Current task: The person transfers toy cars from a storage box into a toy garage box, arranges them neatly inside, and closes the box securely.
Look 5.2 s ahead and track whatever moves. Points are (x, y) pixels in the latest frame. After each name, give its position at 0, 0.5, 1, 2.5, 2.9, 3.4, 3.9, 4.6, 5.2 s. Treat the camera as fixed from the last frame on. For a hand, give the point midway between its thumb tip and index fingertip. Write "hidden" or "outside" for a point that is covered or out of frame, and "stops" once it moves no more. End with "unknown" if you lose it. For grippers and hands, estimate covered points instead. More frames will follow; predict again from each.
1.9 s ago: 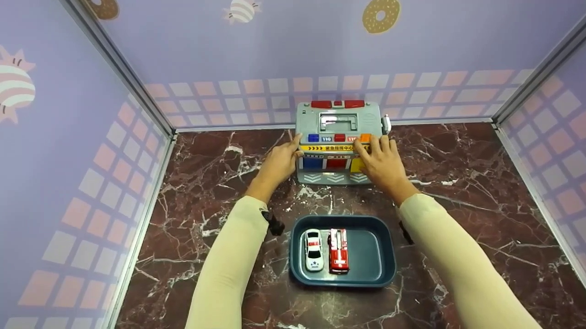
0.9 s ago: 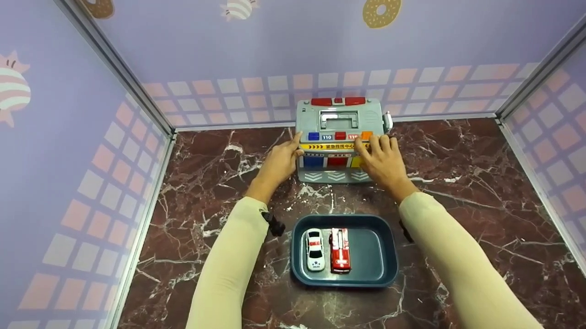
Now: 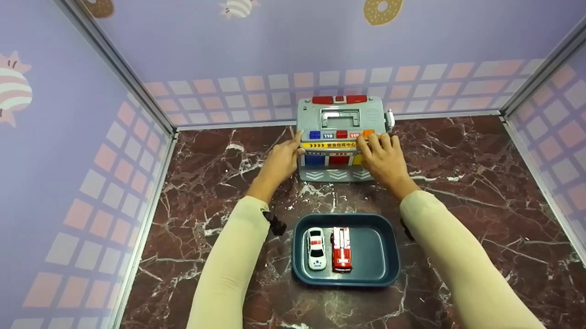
right hand: (359, 142) (358, 139) (359, 142) (356, 149) (360, 148) (352, 144) (341, 142) stops

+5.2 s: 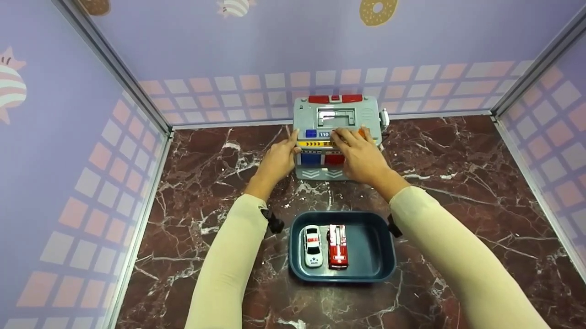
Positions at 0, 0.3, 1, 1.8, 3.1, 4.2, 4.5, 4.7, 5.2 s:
right hand: (334, 144) (328, 150) (338, 142) (339, 153) (336, 205) (329, 248) stops

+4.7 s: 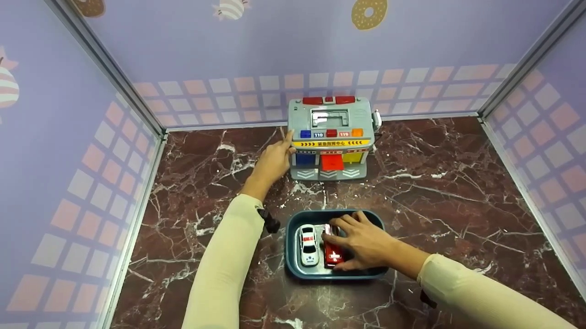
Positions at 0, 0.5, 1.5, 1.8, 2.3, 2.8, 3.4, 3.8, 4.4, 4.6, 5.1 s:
red toy fire truck: (333, 246) (333, 246) (335, 238) (338, 225) (347, 204) (357, 192) (360, 186) (356, 185) (344, 187) (339, 189) (335, 189)
right hand: (324, 248) (324, 249) (326, 238) (329, 229) (339, 208) (349, 195) (352, 186) (348, 184) (337, 187) (332, 187) (328, 189)

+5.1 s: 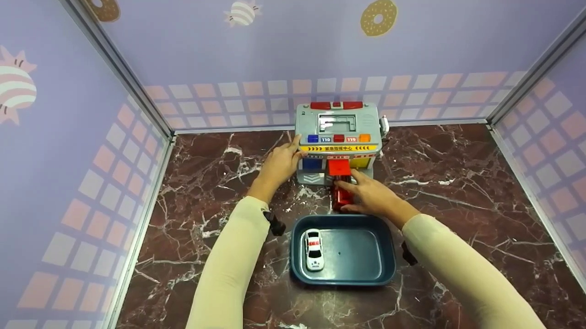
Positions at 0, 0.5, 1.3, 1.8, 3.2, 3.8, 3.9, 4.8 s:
red toy fire truck: (342, 194) (338, 193) (336, 192) (336, 189) (335, 186) stops

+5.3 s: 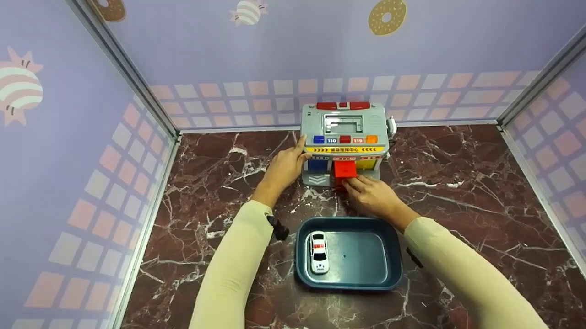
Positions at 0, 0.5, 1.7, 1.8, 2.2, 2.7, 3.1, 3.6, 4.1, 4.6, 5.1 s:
right hand: (343, 184) (342, 183) (349, 180) (350, 179) (350, 178) (350, 178) (344, 182) (344, 189) (346, 184) (343, 168) (339, 163)

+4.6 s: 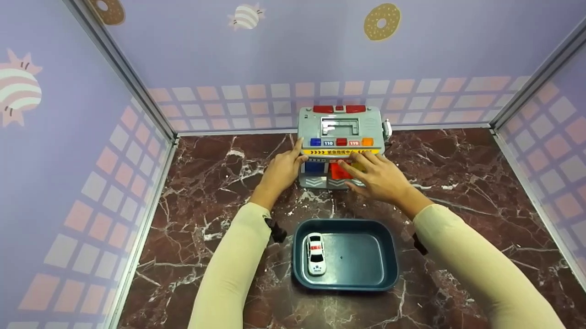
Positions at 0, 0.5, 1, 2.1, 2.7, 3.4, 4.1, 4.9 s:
right hand: (339, 170) (335, 166) (333, 164) (332, 160) (331, 158) (329, 156) (330, 153) (328, 159)

